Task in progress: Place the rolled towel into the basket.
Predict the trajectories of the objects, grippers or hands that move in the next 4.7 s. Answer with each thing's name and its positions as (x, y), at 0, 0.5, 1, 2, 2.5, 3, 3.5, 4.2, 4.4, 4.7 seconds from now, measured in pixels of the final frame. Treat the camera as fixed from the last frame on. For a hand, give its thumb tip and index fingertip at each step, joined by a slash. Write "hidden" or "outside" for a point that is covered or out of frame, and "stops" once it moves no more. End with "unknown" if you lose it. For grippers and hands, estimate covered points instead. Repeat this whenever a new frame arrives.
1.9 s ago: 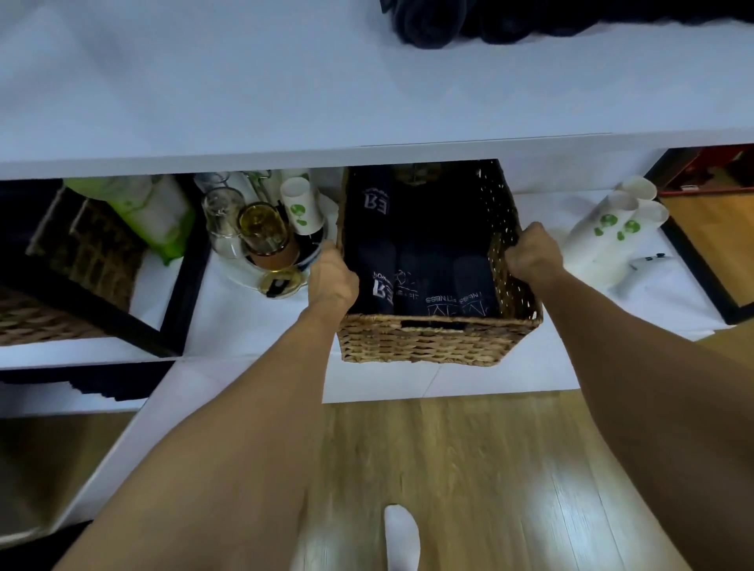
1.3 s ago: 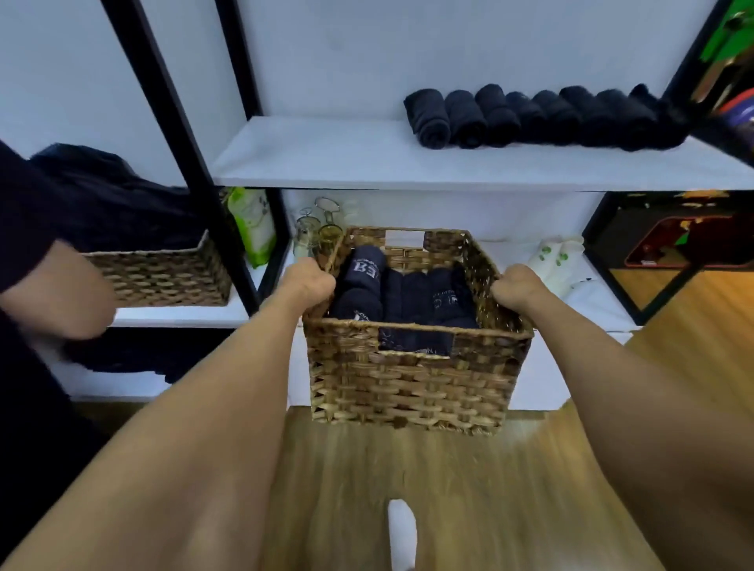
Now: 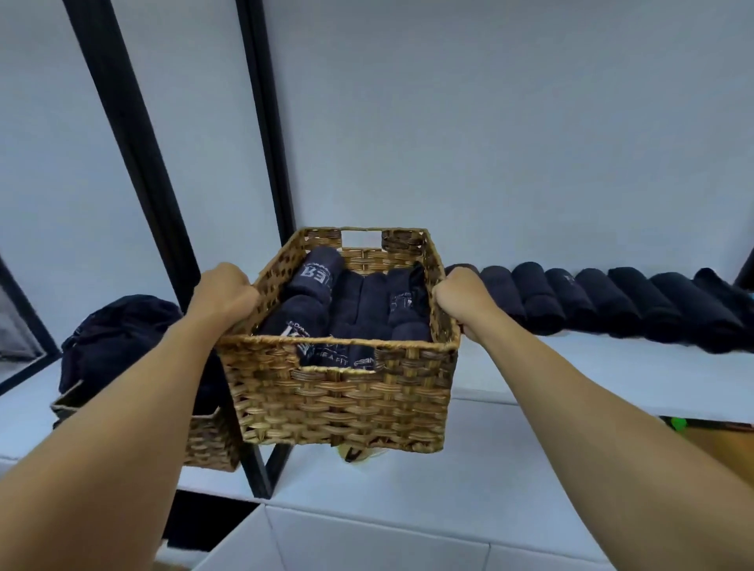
woven wicker basket: (344, 347) (353, 311) (339, 305) stops
rolled navy towel: (462, 270) (461, 278) (459, 288) (411, 201) (370, 251) stops
rolled navy towel: (502, 292) (502, 292) (502, 292) (502, 292) (502, 292) (502, 292) (491, 301) (426, 209) (401, 242) (403, 261)
left hand: (241, 296)/(245, 306) (289, 258)/(283, 256) (487, 283)/(472, 284) (410, 188)/(406, 193) (359, 255)/(360, 262) (420, 205)/(418, 201) (495, 291)/(490, 296) (429, 186)/(415, 191) (404, 218)/(397, 227) (385, 253)/(383, 261)
right hand: (442, 294)/(435, 291) (433, 261)/(431, 269) (485, 289)/(479, 291) (407, 185)/(408, 196) (370, 259)/(367, 263) (440, 214)/(434, 207) (509, 286)/(507, 292) (426, 186)/(431, 193) (399, 227)/(401, 229) (402, 263)/(401, 259)

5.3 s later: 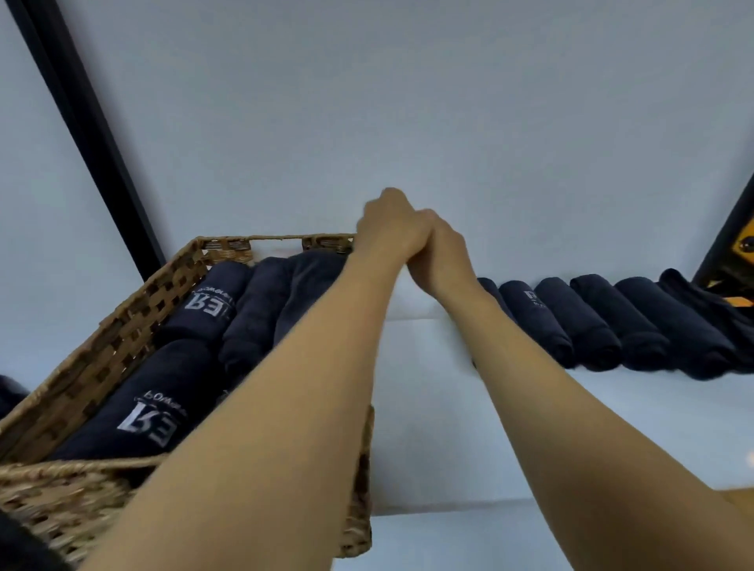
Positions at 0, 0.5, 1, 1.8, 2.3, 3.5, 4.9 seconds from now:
rolled navy towel: (491, 300) (487, 327) (397, 259) (221, 399) (232, 380) (213, 365) (213, 365)
rolled navy towel with white logo: (536, 321) (536, 321) (536, 321) (536, 321) (536, 321) (512, 317) (295, 402)
left hand: (414, 216)/(403, 219) (488, 322)/(481, 321) (418, 206)/(413, 220) (242, 354)/(221, 352) (235, 361)/(220, 332) (527, 283)/(515, 301) (274, 375)/(267, 369)
right hand: (412, 238)/(408, 232) (484, 317)/(488, 315) (386, 231)/(388, 227) (179, 415)/(227, 388) (209, 388)/(250, 356) (518, 286)/(521, 284) (285, 373)/(297, 362)

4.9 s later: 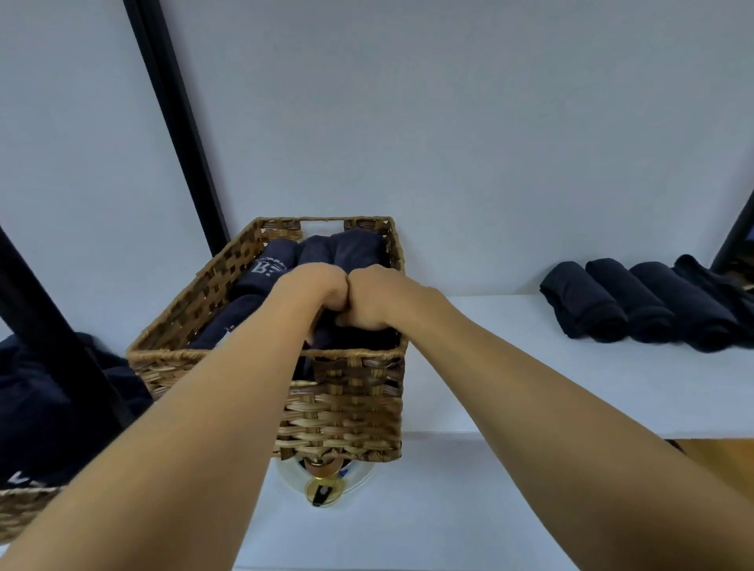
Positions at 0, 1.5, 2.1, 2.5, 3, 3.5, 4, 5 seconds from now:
rolled navy towel: (583, 301) (472, 223) (366, 236) (381, 242) (373, 235) stops
rolled navy towel: (633, 300) (633, 300) (633, 300) (633, 300) (619, 291) (570, 273) (345, 177) (347, 233)
left hand: (329, 316)/(321, 315) (491, 187)/(472, 203) (368, 229)/(363, 237) (389, 213)/(366, 211) (612, 270)/(607, 282) (586, 256)/(570, 267) (360, 163)/(353, 169) (358, 219)/(324, 204)
right hand: (338, 313)/(346, 308) (479, 206)/(477, 213) (375, 240)/(373, 228) (405, 231)/(397, 235) (608, 279)/(614, 266) (574, 265)/(573, 272) (348, 163)/(349, 171) (368, 213)/(363, 194)

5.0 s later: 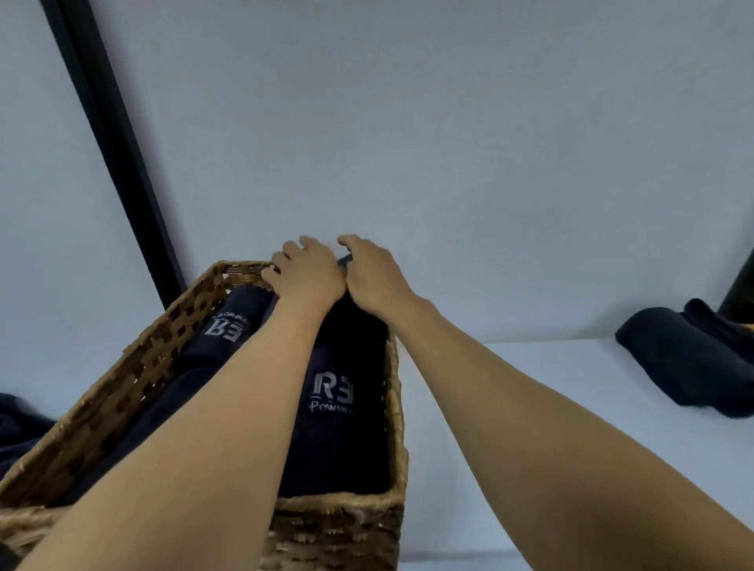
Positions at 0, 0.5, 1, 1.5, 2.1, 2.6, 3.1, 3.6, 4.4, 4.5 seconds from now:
rolled navy towel: (324, 288) (317, 290) (311, 292) (304, 293) stops
rolled navy towel: (686, 359) (686, 359) (703, 357) (562, 278) (234, 276) (235, 295) (247, 295) stops
loosely rolled navy towel: (722, 328) (722, 328) (722, 328) (722, 328) (722, 328) (722, 328) (722, 328) outside (672, 339) (623, 314)
left hand: (338, 268)/(298, 249) (622, 314)/(622, 321) (688, 345)/(665, 343) (549, 242)/(538, 259) (249, 241)/(239, 258) (246, 279)/(246, 295) (445, 192)/(445, 210) (712, 315)/(735, 332) (678, 315)/(647, 327) (638, 288)/(599, 298)
right hand: (350, 264)/(344, 239) (634, 295)/(636, 285) (692, 333)/(691, 339) (546, 243)/(549, 231) (238, 255)/(247, 238) (256, 303)/(252, 304) (452, 215)/(446, 185) (723, 314)/(733, 306) (656, 329)/(658, 337) (611, 307)/(607, 313)

